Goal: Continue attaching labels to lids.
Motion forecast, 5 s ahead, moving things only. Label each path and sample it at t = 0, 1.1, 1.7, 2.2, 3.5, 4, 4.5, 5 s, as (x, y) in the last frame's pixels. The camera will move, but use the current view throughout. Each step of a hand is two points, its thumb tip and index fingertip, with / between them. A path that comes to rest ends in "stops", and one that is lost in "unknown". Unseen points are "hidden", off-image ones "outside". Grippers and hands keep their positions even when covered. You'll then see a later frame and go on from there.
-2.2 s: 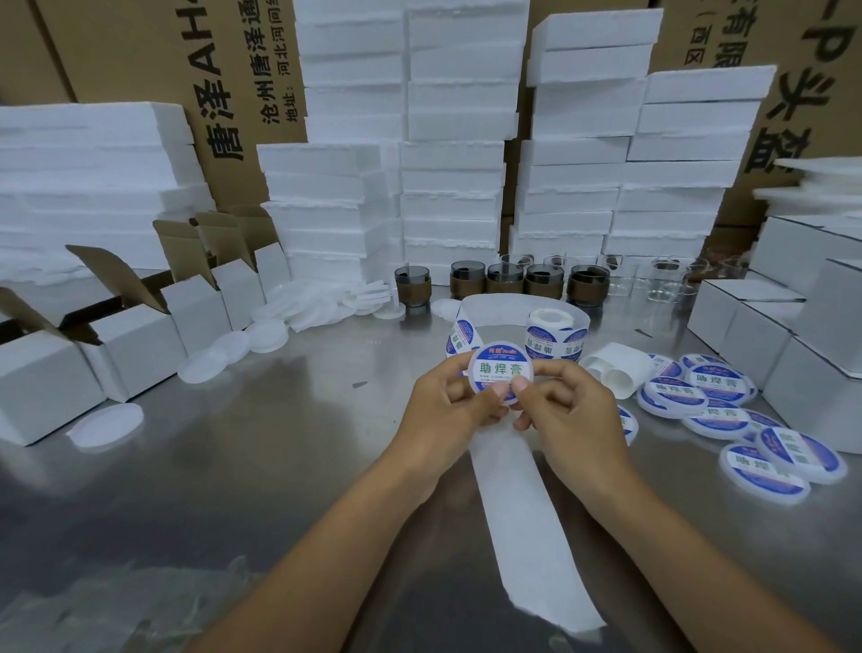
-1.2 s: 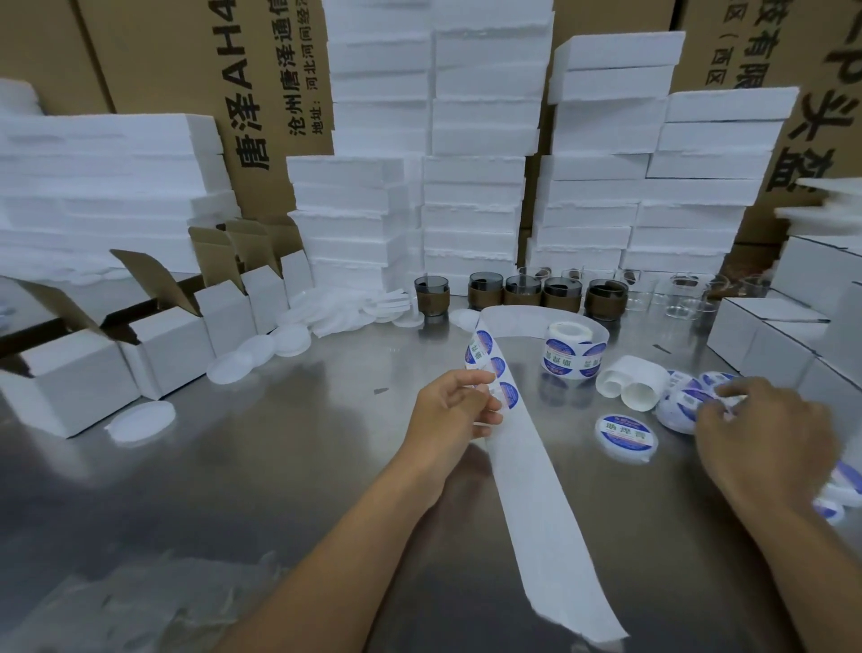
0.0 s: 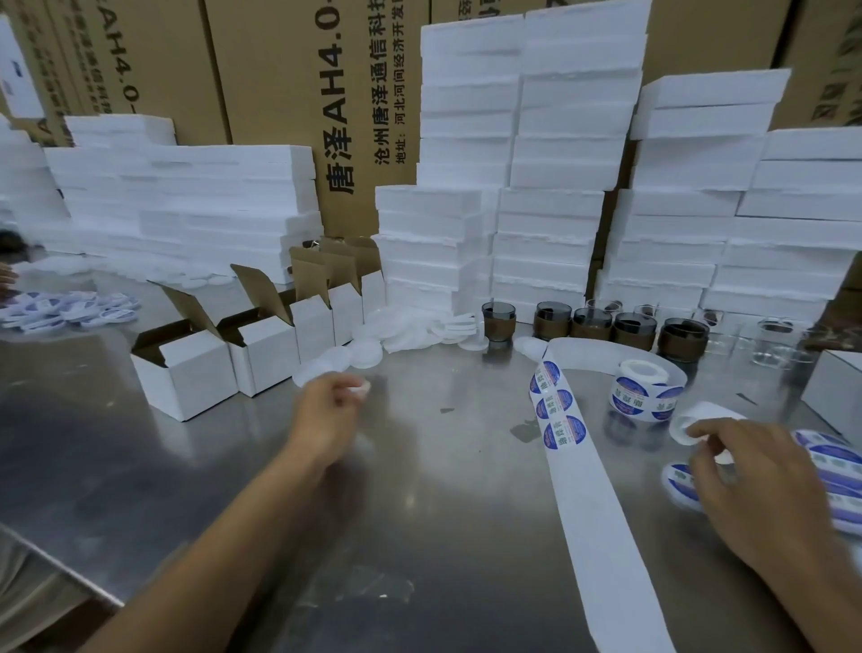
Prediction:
round white plastic lid: (356, 390) (527, 404) (523, 443) (541, 458) (520, 424) (539, 432) (561, 443) (566, 449)
label roll with trailing backing strip: (563, 431) (563, 431) (592, 433) (580, 430) (568, 427) (547, 390) stops
round blue and white label: (563, 431) (563, 431) (592, 444) (586, 450) (578, 458) (599, 409) (551, 441) (555, 446)
left hand: (361, 385)/(370, 387) (526, 381)/(545, 380) (530, 402)/(540, 404) (556, 410)/(569, 423) (545, 410)/(543, 422) (487, 358)/(520, 379) (506, 374)/(574, 405) (515, 375)/(584, 418)
right hand: (708, 466)/(702, 445) (580, 399)/(587, 399) (602, 435)/(626, 408) (578, 450)/(587, 415) (598, 425)/(598, 451) (618, 403)/(612, 412) (555, 436)/(567, 437) (558, 437)/(569, 441)

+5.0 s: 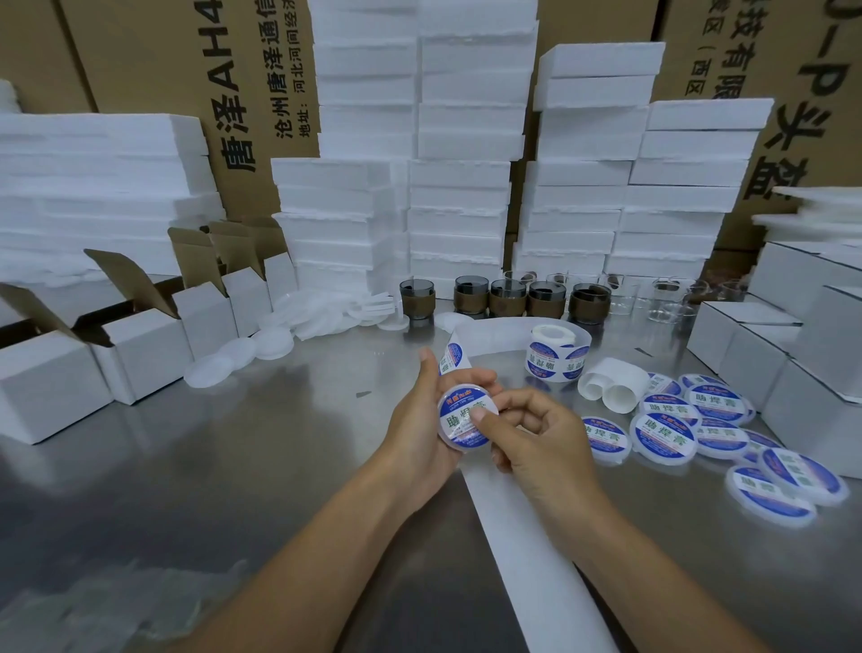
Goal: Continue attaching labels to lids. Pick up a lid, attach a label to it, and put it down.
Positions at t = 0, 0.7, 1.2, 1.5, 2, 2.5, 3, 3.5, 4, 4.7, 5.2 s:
round white plastic lid: (466, 416) (480, 420) (487, 416) (483, 416) (492, 406) (499, 384) (534, 371) (671, 406) (662, 413) stops
round white plastic lid: (209, 370) (209, 370) (209, 370) (209, 370) (209, 370) (209, 370) (209, 370) (209, 370) (209, 370) (214, 356) (418, 344)
round blue and white label: (466, 416) (480, 420) (487, 416) (483, 416) (492, 406) (499, 384) (533, 371) hidden hidden hidden hidden
left hand: (424, 349)/(492, 384) (488, 376)/(509, 383) (492, 390)/(516, 372) (490, 378)/(509, 361) (497, 380)/(505, 389) (512, 398)/(501, 372) (484, 400)/(490, 375) (466, 392)/(477, 375) (404, 355)/(406, 343) (238, 369)/(226, 374) (408, 332)/(427, 336)
right hand: (468, 407)/(480, 409) (479, 406)/(493, 411) (490, 397)/(516, 408) (489, 390)/(483, 406) (508, 382)/(502, 386) (514, 379)/(517, 378) (550, 369)/(555, 353) (700, 411)/(709, 404) (528, 424)/(514, 413) (526, 430)/(515, 418) (525, 417)/(514, 406)

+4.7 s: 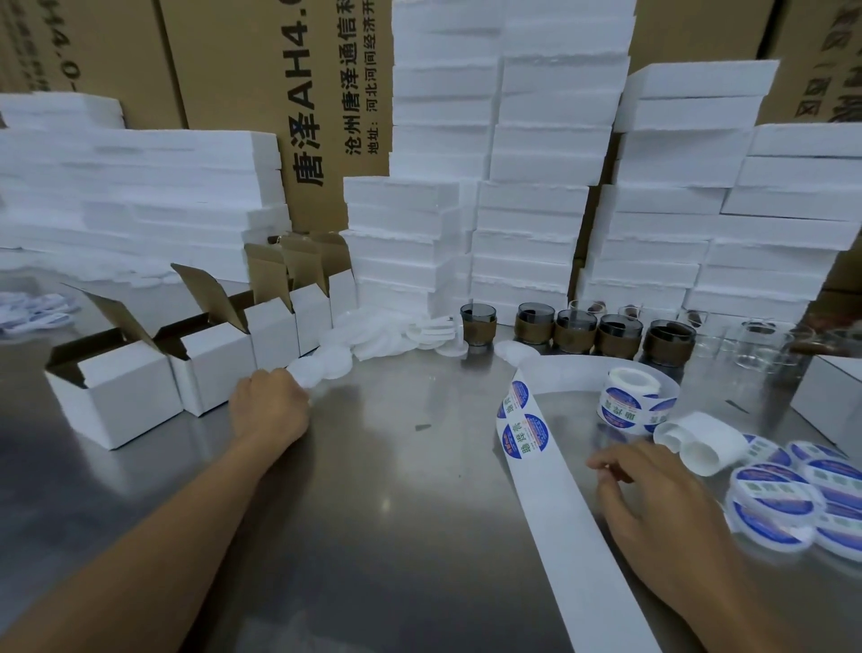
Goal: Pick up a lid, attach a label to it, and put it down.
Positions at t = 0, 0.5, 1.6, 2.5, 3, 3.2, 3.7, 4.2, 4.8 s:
round white plastic lid: (279, 376) (499, 393) (486, 435) (527, 493) (500, 445) (502, 445) (515, 444) (546, 463) (553, 468)
label roll with trailing backing strip: (523, 431) (523, 431) (572, 447) (573, 455) (565, 457) (570, 453) (576, 552) stops
round blue and white label: (524, 435) (524, 435) (566, 452) (569, 474) (561, 475) (613, 446) (569, 428) (536, 454) (541, 459)
left hand: (299, 388)/(287, 391) (480, 372)/(500, 377) (477, 389)/(503, 394) (553, 446)/(571, 454) (519, 420)/(528, 432) (523, 418)/(523, 434) (479, 374)/(522, 399) (499, 387)/(550, 414) (502, 395)/(561, 424)
right hand: (605, 492)/(593, 477) (605, 477)/(593, 463) (573, 436)/(590, 403) (552, 475)/(562, 444) (580, 466)/(574, 464) (633, 442)/(633, 445) (574, 432)/(584, 433) (539, 451)/(553, 452) (547, 449)/(560, 454)

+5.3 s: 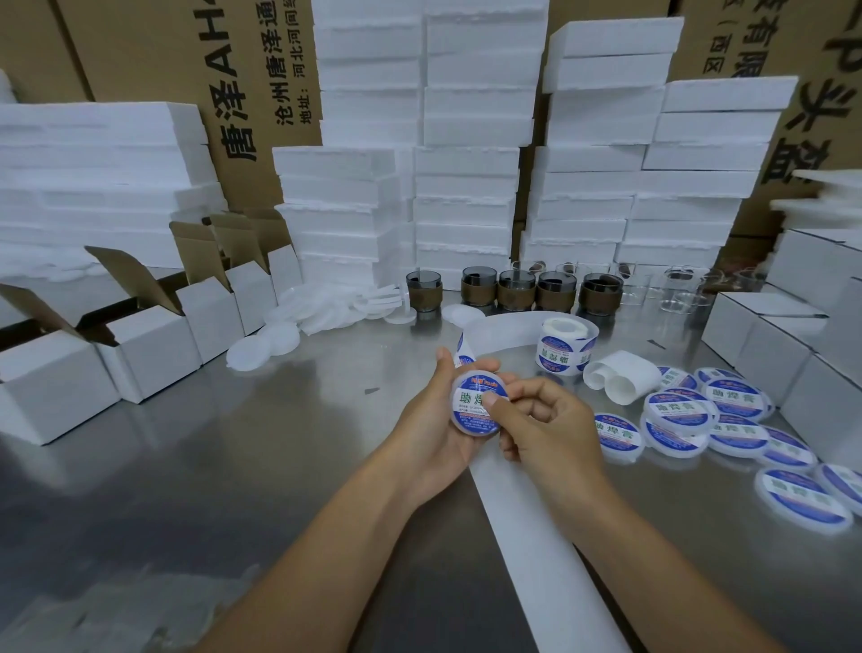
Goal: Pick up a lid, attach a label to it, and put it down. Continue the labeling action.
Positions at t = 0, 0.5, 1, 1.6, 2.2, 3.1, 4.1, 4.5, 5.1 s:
round white plastic lid: (478, 403) (489, 403) (487, 405) (480, 398) (495, 382) (492, 377) hidden hidden hidden
round white plastic lid: (248, 353) (248, 353) (248, 353) (248, 353) (248, 353) (248, 353) (248, 353) (268, 338) (298, 328)
label roll with trailing backing strip: (493, 471) (493, 471) (493, 471) (493, 471) (493, 471) (493, 471) (465, 386) (440, 357) (440, 357)
round blue and white label: (478, 403) (489, 403) (487, 405) (480, 398) (495, 382) (491, 377) hidden hidden hidden
left hand: (442, 350)/(498, 371) (494, 384)/(513, 370) (493, 370)/(516, 370) (487, 365)/(503, 373) (491, 362)/(502, 368) (498, 379)/(494, 359) (440, 371)/(445, 371) (281, 340)/(270, 329) (295, 337)/(306, 322)
right hand: (482, 392)/(493, 395) (494, 386)/(506, 392) (489, 389)/(521, 397) (494, 381)/(487, 378) (499, 379)/(509, 367) (509, 377)/(514, 355) (610, 396)/(619, 379) (556, 414)/(548, 399) (553, 422)/(550, 400)

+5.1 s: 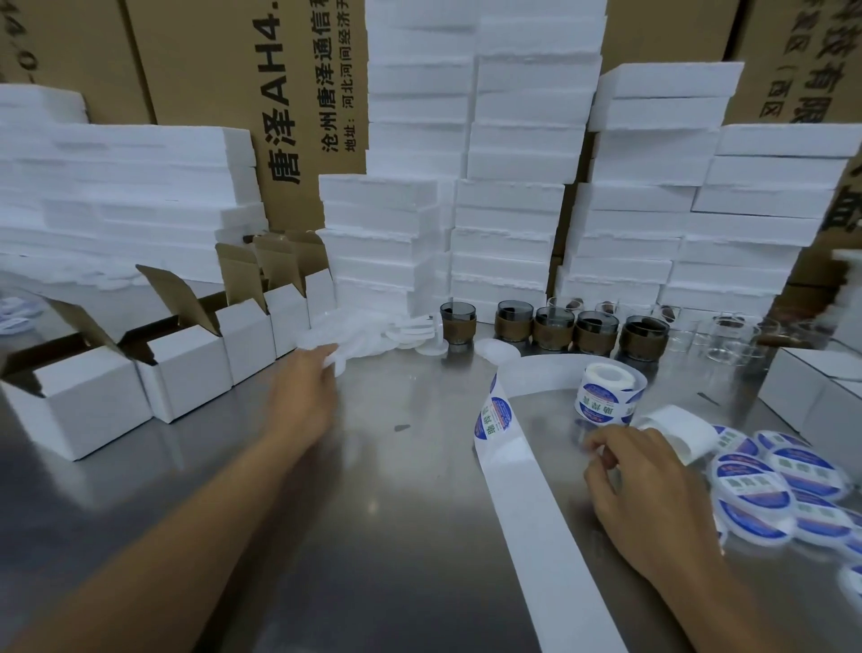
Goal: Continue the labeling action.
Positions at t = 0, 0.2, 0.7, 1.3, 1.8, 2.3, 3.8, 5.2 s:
round white plastic lid: (333, 358) (427, 378) (524, 451) (499, 460) (446, 426) (450, 446) (522, 482) (459, 438)
label roll with trailing backing strip: (498, 428) (498, 428) (498, 428) (498, 428) (498, 428) (531, 423) (591, 472) (523, 453)
round blue and white label: (493, 419) (493, 419) (493, 419) (493, 419) (493, 419) (522, 405) (566, 489) (600, 443)
left hand: (328, 366)/(340, 351) (412, 380)/(431, 368) (504, 448)/(519, 395) (493, 407)/(522, 416) (445, 393)/(462, 389) (459, 410)/(468, 397) (550, 436)/(543, 431) (476, 390)/(473, 413)
right hand: (597, 481)/(595, 457) (578, 456)/(574, 438) (525, 438)/(526, 423) (514, 450)/(510, 423) (529, 413)/(530, 395) (534, 398)/(551, 365) (555, 493)/(572, 456) (608, 444)/(620, 439)

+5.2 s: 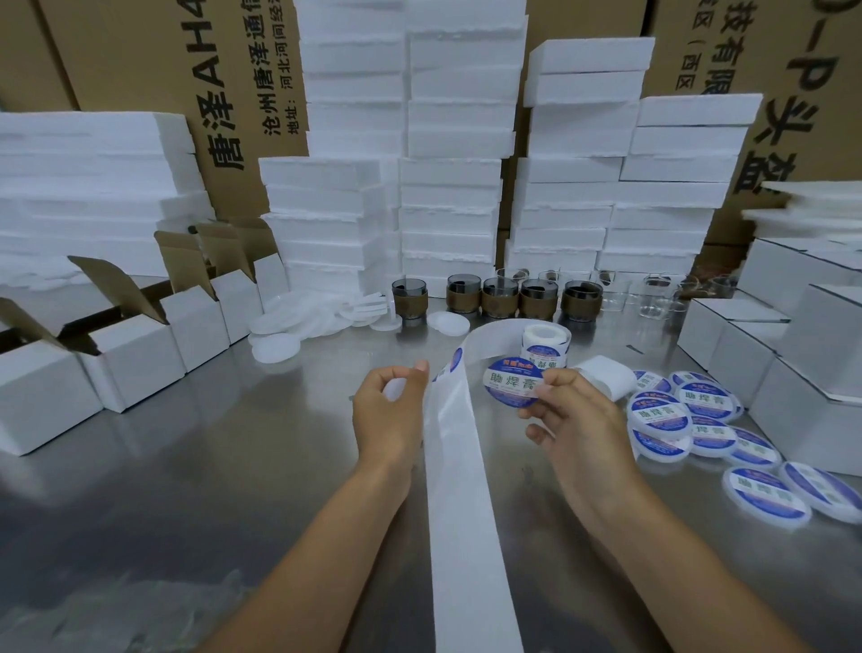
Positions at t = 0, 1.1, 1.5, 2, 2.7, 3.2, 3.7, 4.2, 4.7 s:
round white plastic lid: (395, 390) (470, 413) (474, 415) (477, 416) (484, 412) (484, 416) (499, 412) (508, 391) (493, 392)
label roll with trailing backing strip: (451, 397) (464, 494) stops
round blue and white label: (513, 381) (471, 413) (473, 415) (477, 416) (484, 412) (484, 416) (499, 412) (508, 391) (494, 392)
left hand: (418, 353)/(417, 373) (423, 353)/(482, 383) (428, 355)/(489, 383) (435, 356)/(494, 385) (494, 387)/(512, 375) (494, 381)/(517, 377) (501, 386)/(518, 389) (514, 402)/(513, 384) (515, 405)/(506, 379)
right hand: (532, 388)/(537, 380) (475, 405)/(487, 408) (478, 405)/(490, 407) (479, 405)/(491, 408) (491, 399)/(503, 405) (492, 392)/(520, 418) (511, 380)/(501, 391) (519, 379)/(529, 374) (513, 387)/(516, 372)

